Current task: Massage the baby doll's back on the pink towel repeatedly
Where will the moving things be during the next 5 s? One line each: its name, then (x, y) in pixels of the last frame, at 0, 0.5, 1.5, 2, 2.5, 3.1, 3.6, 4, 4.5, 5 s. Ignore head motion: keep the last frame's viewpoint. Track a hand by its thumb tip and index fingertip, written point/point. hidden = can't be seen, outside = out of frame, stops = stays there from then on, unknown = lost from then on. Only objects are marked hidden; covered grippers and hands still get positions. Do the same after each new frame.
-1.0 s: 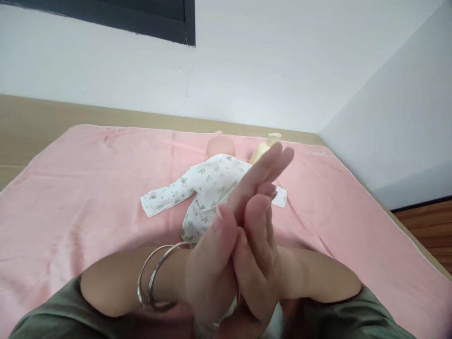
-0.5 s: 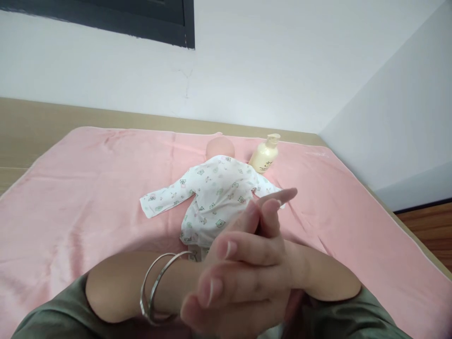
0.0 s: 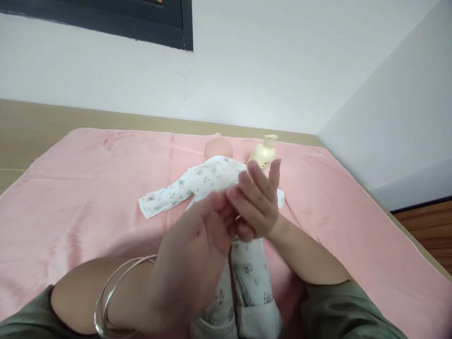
baby doll in white patterned pajamas: (218, 188) (221, 216) stops
left hand: (223, 184)/(246, 180) (211, 168)/(220, 161) (212, 176)/(215, 164) (212, 174)/(215, 165) (218, 180)/(219, 163) (220, 182)/(219, 166) (217, 176)/(217, 169) (215, 173)/(215, 174) (217, 175)/(215, 173) (216, 173)/(214, 169)
right hand: (243, 225)/(218, 191) (220, 178)/(207, 169) (224, 175)/(225, 160) (219, 179)/(222, 161) (225, 169)/(223, 155) (226, 169)/(227, 167) (227, 171)/(226, 171) (224, 177)/(223, 169) (225, 172)/(225, 170) (225, 171)/(225, 172)

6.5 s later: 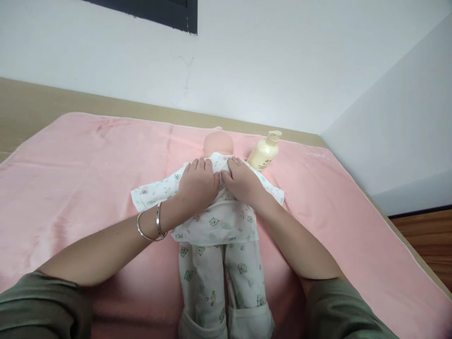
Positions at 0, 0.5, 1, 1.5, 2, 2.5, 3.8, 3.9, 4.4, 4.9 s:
left hand: (217, 173)/(213, 169) (212, 166)/(215, 163) (214, 171)/(216, 163) (221, 180)/(222, 166) (210, 166)/(211, 163) (212, 167)/(213, 161) (217, 176)/(220, 163) (217, 174)/(218, 165) (218, 177)/(219, 162) (215, 172)/(216, 166)
right hand: (225, 169)/(225, 167) (219, 178)/(220, 161) (223, 172)/(224, 158) (227, 164)/(225, 157) (221, 173)/(222, 160) (223, 168)/(226, 156) (223, 165)/(224, 151) (224, 166)/(225, 152) (226, 163)/(226, 152) (225, 172)/(221, 167)

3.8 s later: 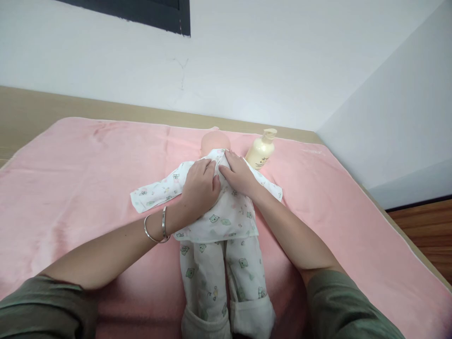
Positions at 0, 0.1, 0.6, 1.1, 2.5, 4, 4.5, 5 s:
right hand: (220, 164)/(221, 151) (221, 165)/(223, 152) (223, 162)/(223, 151) (222, 171)/(219, 166) (222, 167)/(217, 161) (223, 166)/(220, 158) (221, 167)/(217, 151) (222, 168)/(215, 153)

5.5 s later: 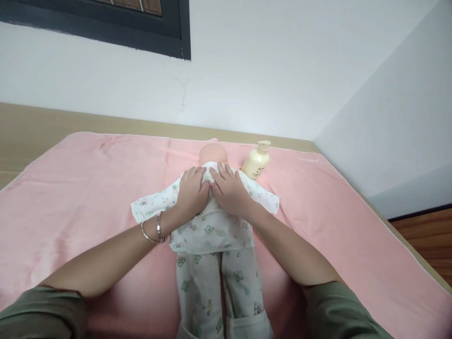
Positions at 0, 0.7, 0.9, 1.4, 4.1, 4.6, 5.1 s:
right hand: (212, 183)/(210, 169) (259, 145)/(256, 136) (257, 144)/(253, 143) (251, 141)/(256, 142) unknown

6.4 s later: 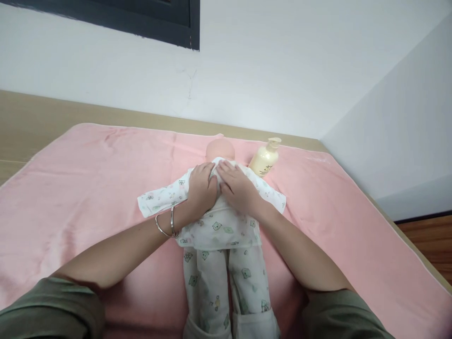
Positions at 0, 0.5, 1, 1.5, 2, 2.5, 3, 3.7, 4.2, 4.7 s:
left hand: (212, 174)/(217, 166) (214, 175)/(219, 170) (215, 176)/(219, 168) (218, 174)/(217, 168) (221, 183)/(220, 170) (223, 185)/(221, 169) (218, 179)/(219, 172) (213, 174)/(214, 165) (215, 174)/(215, 165) (213, 169)/(219, 170)
right hand: (222, 182)/(217, 166) (223, 181)/(219, 166) (222, 182)/(217, 166) (226, 178)/(232, 165) (228, 172)/(231, 163) (229, 170)/(229, 169) (228, 174)/(223, 170) (222, 181)/(221, 167) (224, 175)/(228, 160) (218, 188)/(222, 168)

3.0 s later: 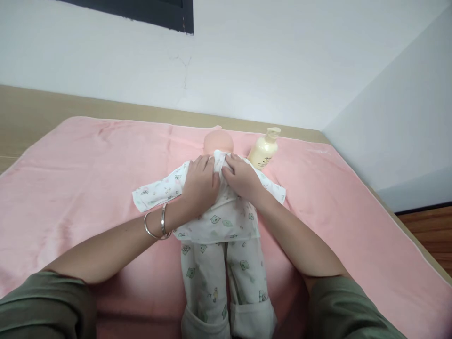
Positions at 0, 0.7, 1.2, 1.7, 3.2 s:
left hand: (215, 172)/(217, 164) (210, 167)/(211, 158) stops
right hand: (225, 167)/(221, 162) (219, 173)/(218, 159) (222, 167)/(226, 152) (215, 180)/(220, 160) (220, 175)/(223, 163)

